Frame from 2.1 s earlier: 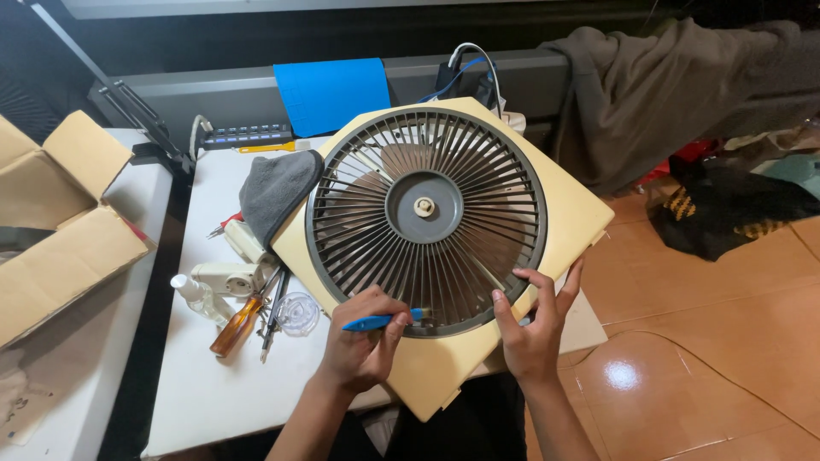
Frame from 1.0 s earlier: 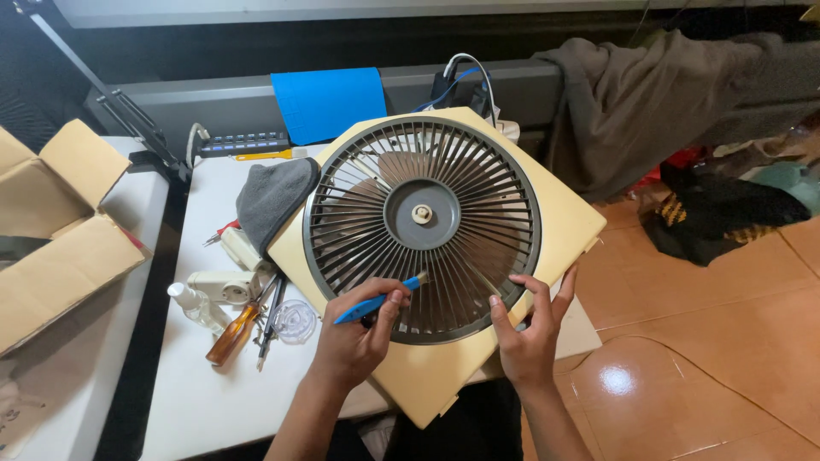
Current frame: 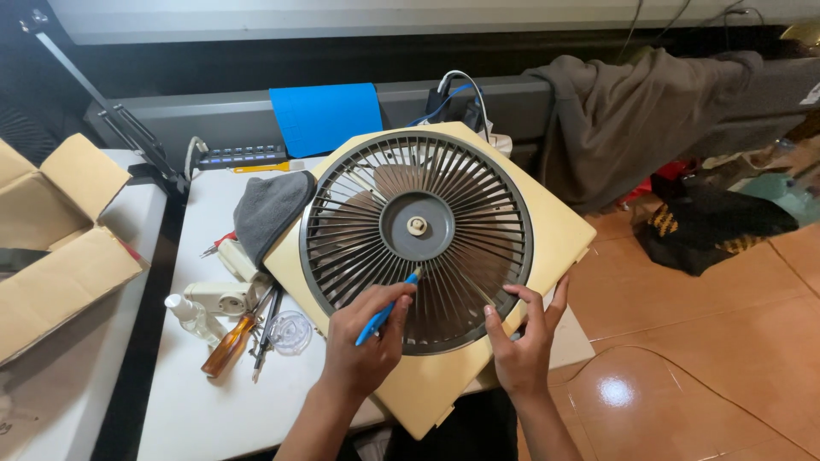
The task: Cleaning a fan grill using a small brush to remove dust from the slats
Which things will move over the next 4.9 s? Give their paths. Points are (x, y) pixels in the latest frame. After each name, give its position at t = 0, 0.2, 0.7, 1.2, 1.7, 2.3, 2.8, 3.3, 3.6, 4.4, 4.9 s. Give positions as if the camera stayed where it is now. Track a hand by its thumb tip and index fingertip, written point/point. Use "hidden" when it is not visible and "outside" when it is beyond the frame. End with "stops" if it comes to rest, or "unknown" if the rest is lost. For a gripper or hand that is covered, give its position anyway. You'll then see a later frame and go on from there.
small blue-handled brush: (389, 306) (396, 318) (405, 331) (386, 314) (378, 350) (390, 351) (391, 344) (390, 320) (389, 334) (407, 347) (393, 349)
left hand: (404, 300)/(412, 292) (412, 310)/(415, 310) (423, 332)/(418, 339) (400, 309)/(412, 298) (390, 342)/(399, 347) (409, 346)/(411, 349) (410, 342)/(413, 338) (403, 318)/(410, 314) (410, 329)/(405, 337) (427, 340)/(408, 355) (419, 345)/(403, 357)

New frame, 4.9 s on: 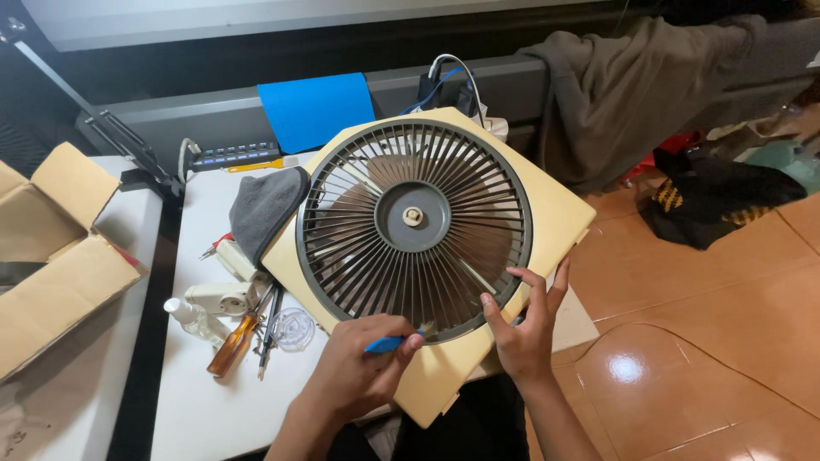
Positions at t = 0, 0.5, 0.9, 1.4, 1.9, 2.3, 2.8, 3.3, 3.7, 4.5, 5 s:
small blue-handled brush: (393, 342) (401, 335) (393, 322) (345, 306) (374, 320) (399, 335) (403, 335) (383, 292) (388, 296) (396, 331) (403, 344)
left hand: (419, 337)/(404, 350) (420, 330)/(409, 339) (411, 317)/(412, 320) (344, 305)/(357, 298) (381, 314)/(391, 320) (411, 320)/(410, 328) (424, 327)/(418, 334) (398, 281)/(404, 287) (407, 287)/(412, 292) (413, 329)/(399, 337) (422, 339)/(416, 343)

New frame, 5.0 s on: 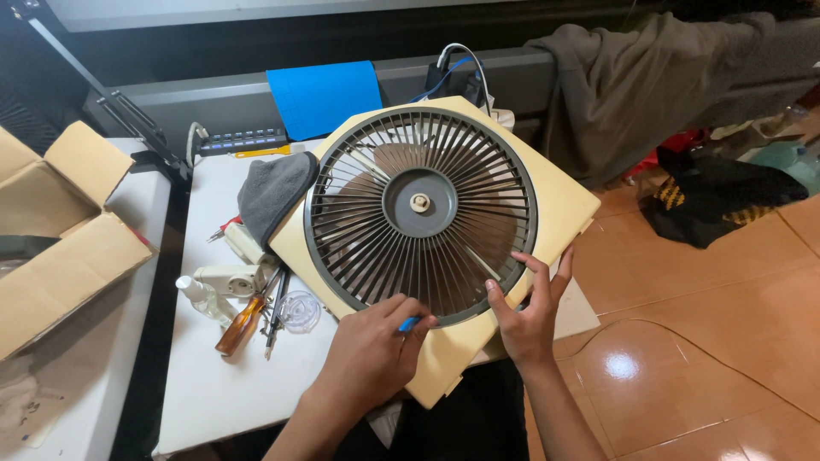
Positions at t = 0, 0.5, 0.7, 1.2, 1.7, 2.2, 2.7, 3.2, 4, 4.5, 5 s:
small blue-handled brush: (410, 324) (398, 293) (394, 293) (392, 292) (379, 295) (397, 327) (382, 296) (386, 280) (366, 311) (371, 313) (375, 305)
left hand: (429, 319)/(422, 323) (415, 287)/(420, 282) (413, 287)/(415, 297) (412, 284)/(416, 286) (390, 287)/(398, 294) (416, 319)/(411, 330) (400, 289)/(405, 291) (403, 270)/(412, 273) (382, 304)/(375, 320) (388, 306)/(388, 323) (396, 297)/(394, 308)

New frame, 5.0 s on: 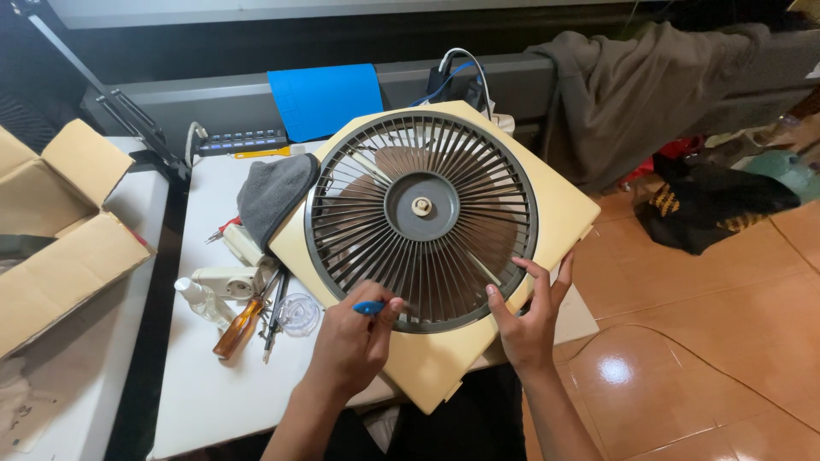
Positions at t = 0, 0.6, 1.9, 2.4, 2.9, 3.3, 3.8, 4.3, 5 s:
small blue-handled brush: (374, 309) (379, 288) (376, 307) (396, 300) (396, 286) (404, 276) (396, 271) (403, 297) (405, 320)
left hand: (396, 301)/(394, 312) (395, 284)/(399, 292) (386, 298)/(390, 315) (418, 294)/(418, 291) (419, 274)/(423, 279) (426, 264)/(429, 264) (421, 263)/(423, 263) (419, 287)/(410, 298) (433, 308)/(425, 314)

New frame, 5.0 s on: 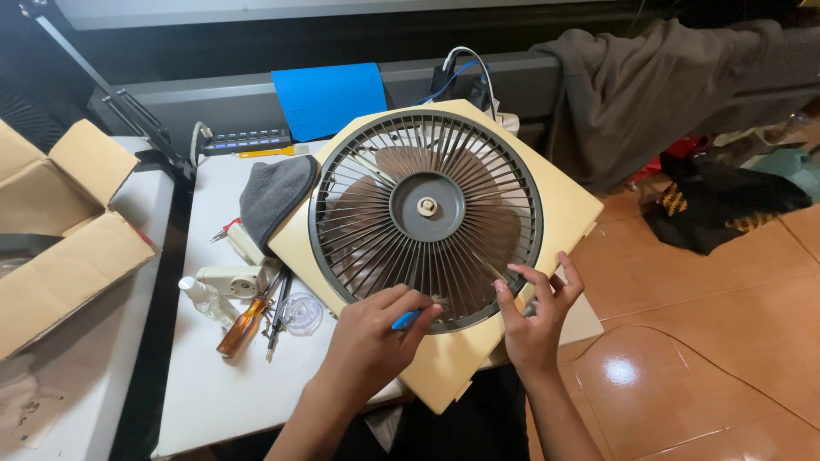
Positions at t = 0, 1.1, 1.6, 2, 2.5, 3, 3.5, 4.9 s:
small blue-handled brush: (409, 319) (419, 300) (413, 295) (412, 299) (411, 299) (420, 335) (403, 312) (404, 304)
left hand: (436, 308)/(428, 314) (443, 307)/(429, 303) (437, 305)/(418, 307) (438, 302)/(429, 304) (424, 300)/(430, 296) (439, 328)/(421, 341) (408, 296)/(424, 300) (422, 282)/(431, 296)

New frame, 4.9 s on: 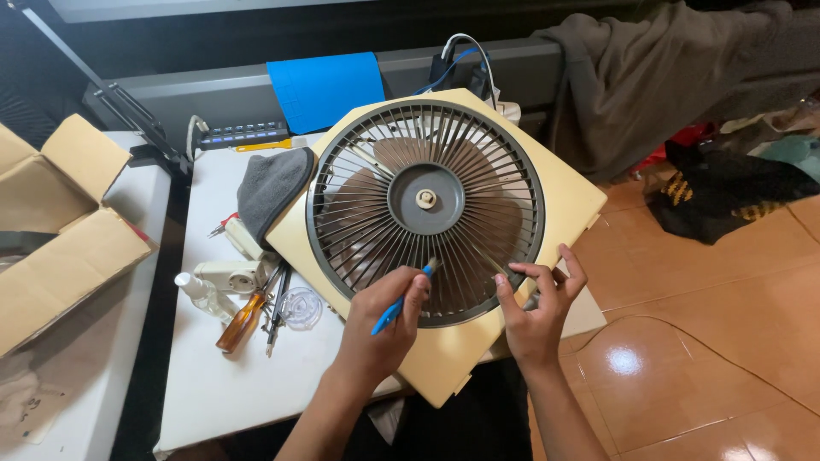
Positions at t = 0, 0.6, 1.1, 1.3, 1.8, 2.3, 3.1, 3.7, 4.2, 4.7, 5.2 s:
small blue-handled brush: (404, 298) (382, 292) (385, 321) (382, 325) (398, 293) (401, 285) (392, 322) (414, 300) (397, 292) (402, 307) (382, 294)
left hand: (422, 276)/(431, 290) (394, 267)/(403, 304) (412, 296)/(392, 336) (415, 299)/(391, 338) (420, 275)/(408, 302) (425, 265)/(416, 292) (409, 298)/(405, 337) (435, 287)/(420, 308) (419, 260)/(423, 296) (434, 288)/(415, 329) (399, 264)/(402, 310)
right hand: (497, 279)/(513, 272) (497, 280)/(513, 271) (501, 279)/(510, 271) (500, 279)/(510, 271) (495, 279)/(512, 271) (495, 280)/(512, 270) (494, 283)/(517, 250) (496, 281)/(514, 254) (490, 283)/(515, 254) (490, 280)/(525, 260) (497, 281)/(515, 270)

